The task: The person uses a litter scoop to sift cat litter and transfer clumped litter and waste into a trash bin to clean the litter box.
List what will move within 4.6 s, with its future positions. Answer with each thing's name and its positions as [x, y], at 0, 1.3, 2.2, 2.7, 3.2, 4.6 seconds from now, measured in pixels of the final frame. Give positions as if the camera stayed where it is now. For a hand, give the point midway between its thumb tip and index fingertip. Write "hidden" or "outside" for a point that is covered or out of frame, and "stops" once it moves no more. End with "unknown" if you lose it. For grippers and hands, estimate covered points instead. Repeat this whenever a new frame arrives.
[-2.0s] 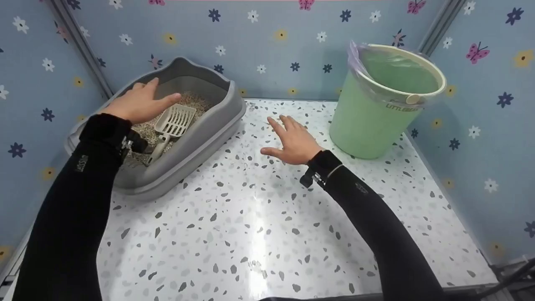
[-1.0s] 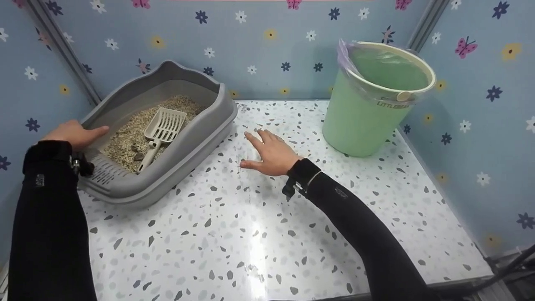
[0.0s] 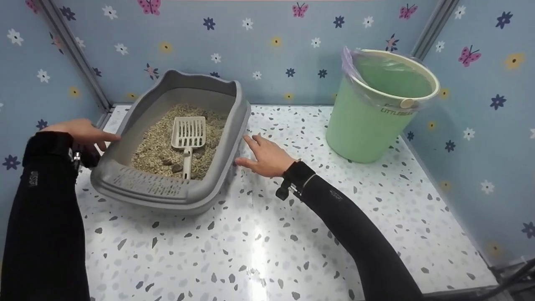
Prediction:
gray litter box: [177, 144] [199, 141] [232, 142] [238, 142] [245, 143] [255, 148]
left hand: [106, 140] [145, 140] [179, 145] [187, 147] [194, 146] [202, 156]
right hand: [235, 143] [242, 140] [272, 137] [278, 137] [284, 138] [294, 149]

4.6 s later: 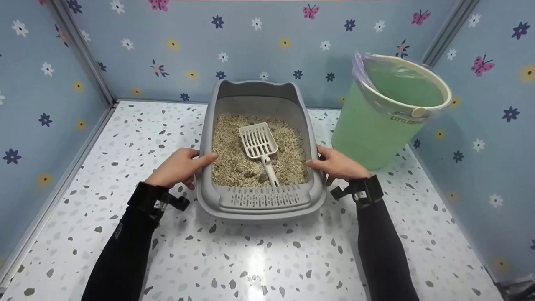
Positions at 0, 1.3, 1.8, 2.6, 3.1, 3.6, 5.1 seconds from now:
white slotted litter scoop: [259, 143] [259, 143] [256, 141] [256, 139] [250, 132] [266, 130] [277, 170]
left hand: [206, 158] [209, 141] stops
right hand: [300, 153] [283, 139] [268, 163] [269, 167] [272, 146] [278, 135] [290, 166]

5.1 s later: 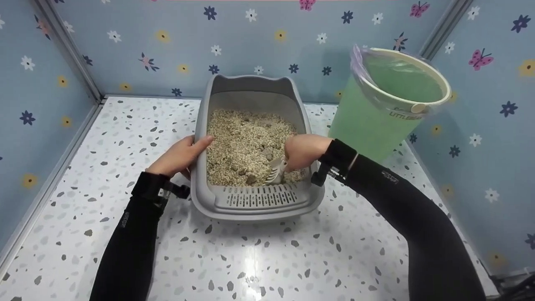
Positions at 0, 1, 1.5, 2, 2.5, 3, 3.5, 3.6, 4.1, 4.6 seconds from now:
white slotted litter scoop: [275, 171] [237, 167] [231, 164] [231, 163] [228, 159] [228, 152] [236, 137] [238, 134] [242, 130] [251, 130]
bunch of litter clumps: [251, 176] [230, 168] [225, 164] [226, 162] [225, 159] [226, 151] [234, 136] [236, 132] [240, 128] [250, 129]
right hand: [287, 164] [250, 165] [245, 161] [247, 158] [248, 155] [249, 150] [257, 141] [258, 139] [259, 141] [268, 147]

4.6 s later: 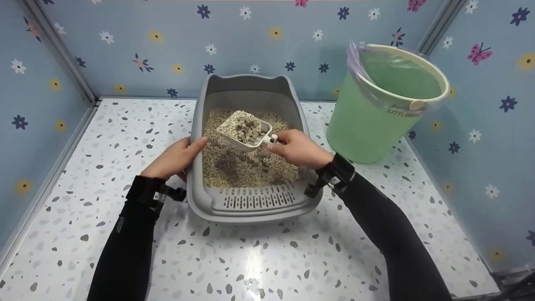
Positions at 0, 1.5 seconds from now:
white slotted litter scoop: [247, 130] [264, 135]
bunch of litter clumps: [246, 130] [266, 136]
right hand: [265, 147] [277, 154]

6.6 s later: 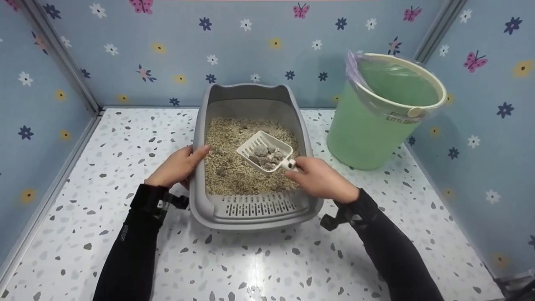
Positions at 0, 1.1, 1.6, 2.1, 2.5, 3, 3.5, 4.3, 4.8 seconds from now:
white slotted litter scoop: [267, 153] [263, 142] [264, 140] [276, 130] [297, 111] [335, 71] [374, 57] [392, 68] [386, 72]
bunch of litter clumps: [267, 156] [262, 146] [263, 143] [276, 132] [295, 113] [333, 74] [373, 58] [389, 74] [381, 84]
right hand: [278, 165] [276, 163] [277, 159] [293, 149] [314, 132] [346, 98] [376, 82] [392, 90] [396, 86]

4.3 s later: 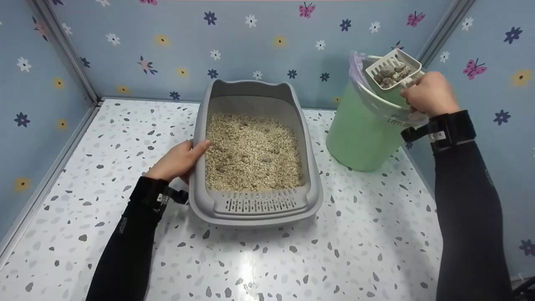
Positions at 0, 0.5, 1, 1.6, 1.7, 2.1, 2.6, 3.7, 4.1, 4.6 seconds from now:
white slotted litter scoop: [395, 71] [389, 74] [395, 65] [350, 72] [331, 85] [289, 129] [291, 148] [287, 150] [285, 153] [276, 154]
bunch of litter clumps: [391, 77] [383, 86] hidden hidden hidden hidden hidden hidden hidden hidden
right hand: [394, 93] [398, 89] [415, 85] [361, 88] [345, 95] [308, 129] [299, 127] [287, 127] [286, 128] [282, 135]

